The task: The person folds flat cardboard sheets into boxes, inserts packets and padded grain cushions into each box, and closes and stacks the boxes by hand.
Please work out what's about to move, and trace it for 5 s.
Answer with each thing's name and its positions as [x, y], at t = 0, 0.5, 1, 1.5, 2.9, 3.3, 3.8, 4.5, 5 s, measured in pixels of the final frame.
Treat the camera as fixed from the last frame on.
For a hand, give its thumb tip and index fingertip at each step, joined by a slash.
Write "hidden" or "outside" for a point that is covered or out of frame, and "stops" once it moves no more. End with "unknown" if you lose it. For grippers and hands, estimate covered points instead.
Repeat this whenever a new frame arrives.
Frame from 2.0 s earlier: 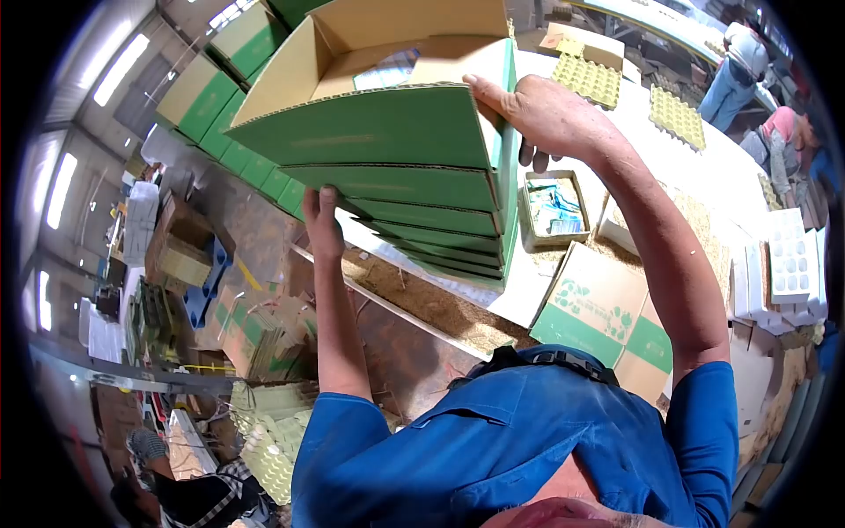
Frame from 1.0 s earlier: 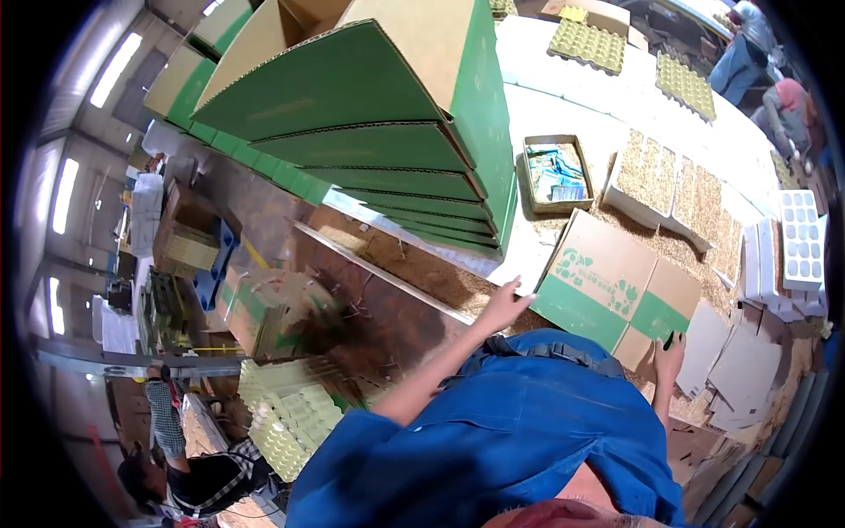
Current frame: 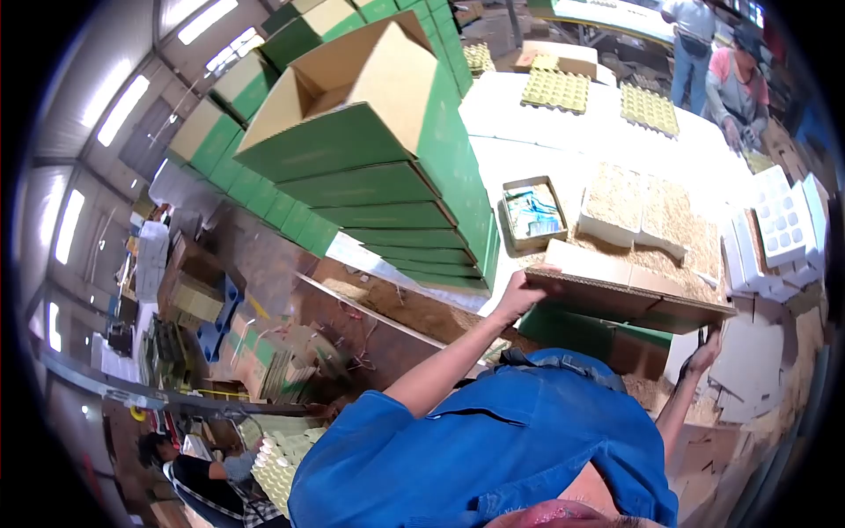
green and brown cardboard box: [625, 301] [658, 307] [665, 305] [641, 292] [643, 302] [622, 303] [616, 310] [611, 297] [611, 296]
white foam tray filled with grain husks: [664, 218] [664, 218] [664, 218] [664, 218] [664, 218] [664, 218] [664, 218] [657, 221] [702, 227]
left hand: [556, 285]/[557, 271] [558, 280]/[563, 281] [577, 259]/[586, 241] [606, 326]/[609, 291] [596, 228]/[601, 231] [554, 254]/[557, 265] [571, 295]/[564, 285] [566, 296]/[565, 279] [568, 292]/[567, 278]
right hand: [717, 327]/[716, 314] [716, 304]/[717, 298] [716, 317]/[720, 292] [661, 286]/[676, 277] [675, 309]/[683, 308] [668, 329]/[668, 304] [647, 266]/[653, 281] [674, 227]/[672, 233] [735, 250]/[729, 249]

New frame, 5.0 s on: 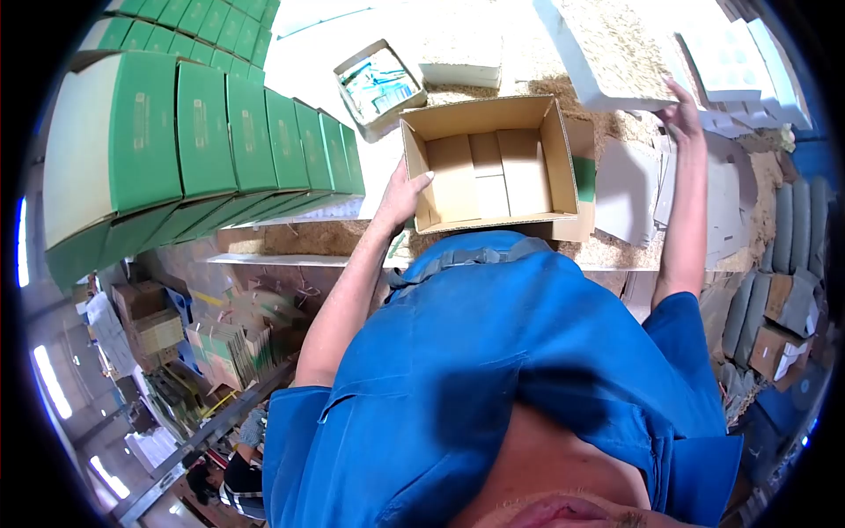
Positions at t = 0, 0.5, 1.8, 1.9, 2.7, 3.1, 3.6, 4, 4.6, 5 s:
green and brown cardboard box: [488, 165] [443, 169] [491, 167] [491, 169] [492, 161] [480, 169] stops
white foam tray filled with grain husks: [607, 53] [548, 159] [520, 172] [519, 175] [516, 178] hidden hidden hidden hidden hidden
thin grey-brown cardboard sheet: [627, 191] [627, 191] [627, 191] [629, 188] [650, 148] [480, 174] [479, 167] [478, 174] stops
left hand: [429, 176]/[427, 156] [425, 155]/[425, 148] [503, 216]/[521, 162] [504, 216]/[520, 162] [505, 206]/[520, 162] [374, 170]/[378, 157] [370, 101]/[362, 86] [365, 92]/[365, 86] [360, 89]/[360, 87] [352, 66]/[351, 63]
right hand: [662, 81]/[653, 79] [630, 116]/[616, 99] [617, 180]/[619, 150] [630, 229]/[638, 195] [695, 194]/[700, 180] [554, 160]/[571, 123] [538, 152]/[529, 135] [494, 201]/[497, 183] [490, 214]/[494, 197] [464, 115]/[466, 95]

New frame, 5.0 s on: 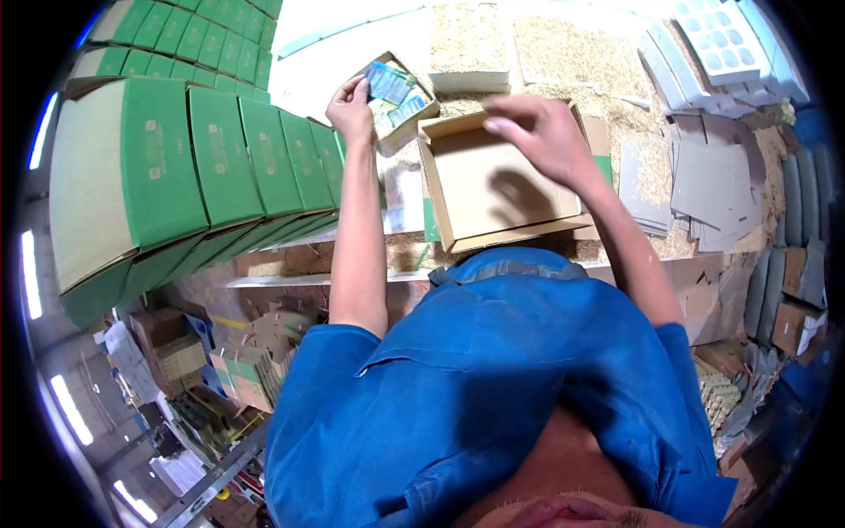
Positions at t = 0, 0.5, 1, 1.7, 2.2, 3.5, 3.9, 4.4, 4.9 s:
blue and white packets: [388, 83] [387, 93] [383, 92] [383, 104] [382, 106] [392, 103] [400, 85] [403, 59] [441, 30]
left hand: [365, 81]/[363, 78] [374, 97]/[366, 88] [372, 98]/[368, 92] [364, 105]/[366, 107] [368, 109]/[367, 107] [377, 108]/[377, 106] [371, 112]/[375, 115] [367, 119]/[360, 115] [375, 122]/[361, 106]
right hand: [491, 125]/[489, 104] [391, 89]/[407, 89] [391, 72]/[406, 69] [391, 75]/[399, 69] [393, 87]/[384, 89] [392, 98]/[412, 95] [395, 80]/[408, 85] [406, 54]/[404, 53] [405, 9]/[417, 16]

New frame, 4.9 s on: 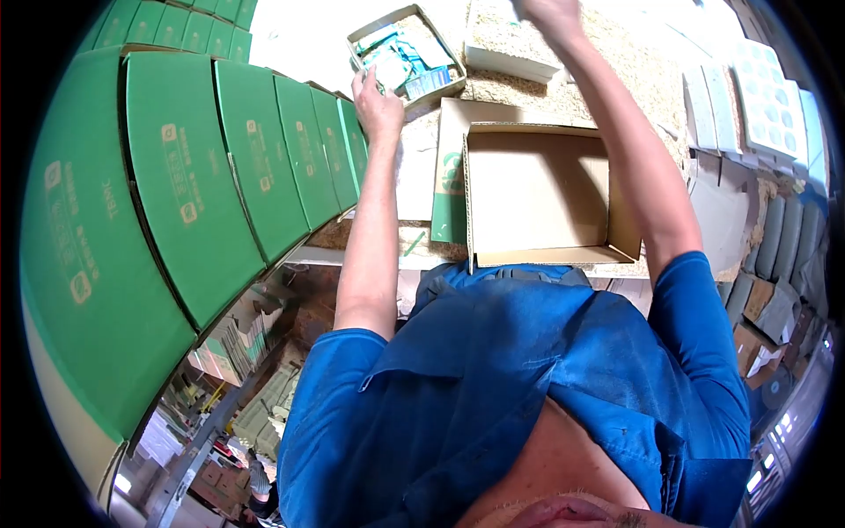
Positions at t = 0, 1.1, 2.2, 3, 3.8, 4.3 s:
green and brown cardboard box: [548, 194] [542, 190] [682, 115] hidden hidden hidden
green and brown cardboard box: [90, 244] [90, 244] [90, 244] [90, 244] [45, 267] [132, 62]
stack of green cardboard boxes: [218, 172] [218, 172] [218, 172] [218, 172] [189, 143] [240, 61]
left hand: [389, 90]/[374, 67] [508, 209]/[471, 158] [157, 397]/[136, 369] [68, 393]/[58, 351] [67, 337]/[50, 306] [322, 216]/[361, 201]
right hand: outside [580, 217]/[590, 183] [732, 254]/[694, 193] unknown

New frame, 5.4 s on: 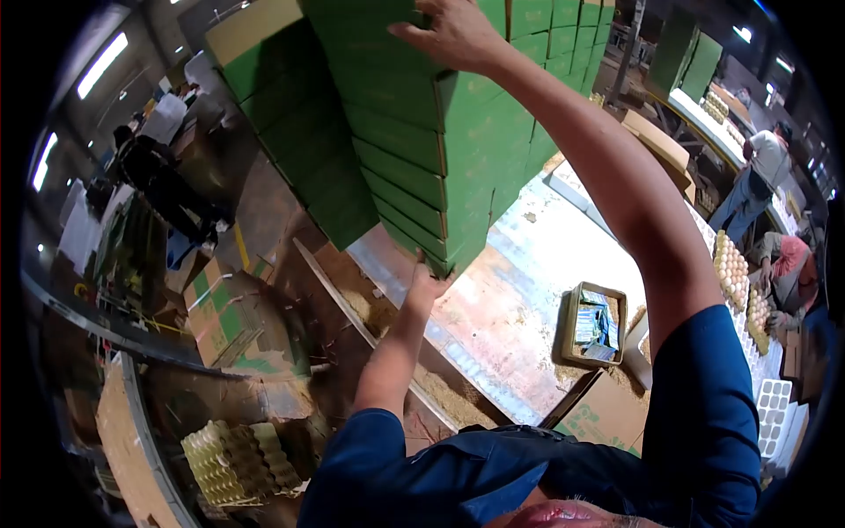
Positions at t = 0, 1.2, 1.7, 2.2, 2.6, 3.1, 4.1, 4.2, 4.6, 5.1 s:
green and brown cardboard box: [605, 416] [605, 416] [605, 416] [605, 416] [605, 416] [595, 443] [635, 467] [634, 468] [626, 478] [626, 459]
stack of green cardboard boxes: [422, 132] hidden hidden [436, 149] stops

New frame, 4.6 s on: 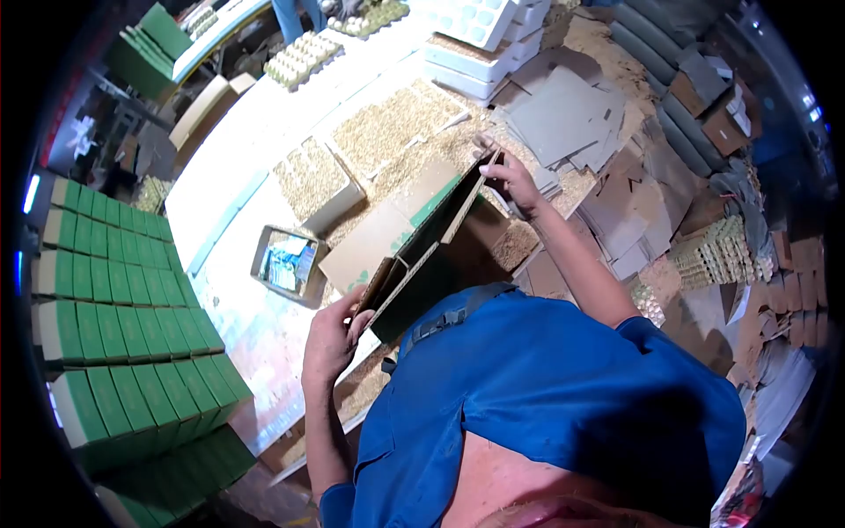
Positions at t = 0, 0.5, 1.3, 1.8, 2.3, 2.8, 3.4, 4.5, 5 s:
green and brown cardboard box: [429, 248] [406, 253] [413, 267] [437, 262] [421, 252] [420, 262] [406, 245] [397, 258] [390, 253]
left hand: [362, 310]/[362, 291] [327, 268]/[303, 230] [344, 286]/[316, 254] [416, 324]/[412, 276] [383, 296]/[376, 264] [377, 290]/[334, 257] [364, 277]/[342, 250] [326, 291]/[340, 283] [359, 290]/[338, 280]
right hand: [484, 170]/[479, 139] [447, 201]/[435, 170] [432, 208]/[436, 198] [449, 212]/[446, 207] [449, 216]/[444, 203] [437, 210]/[437, 208] [477, 264]/[472, 218] [373, 184]/[410, 189] [325, 176]/[341, 167]

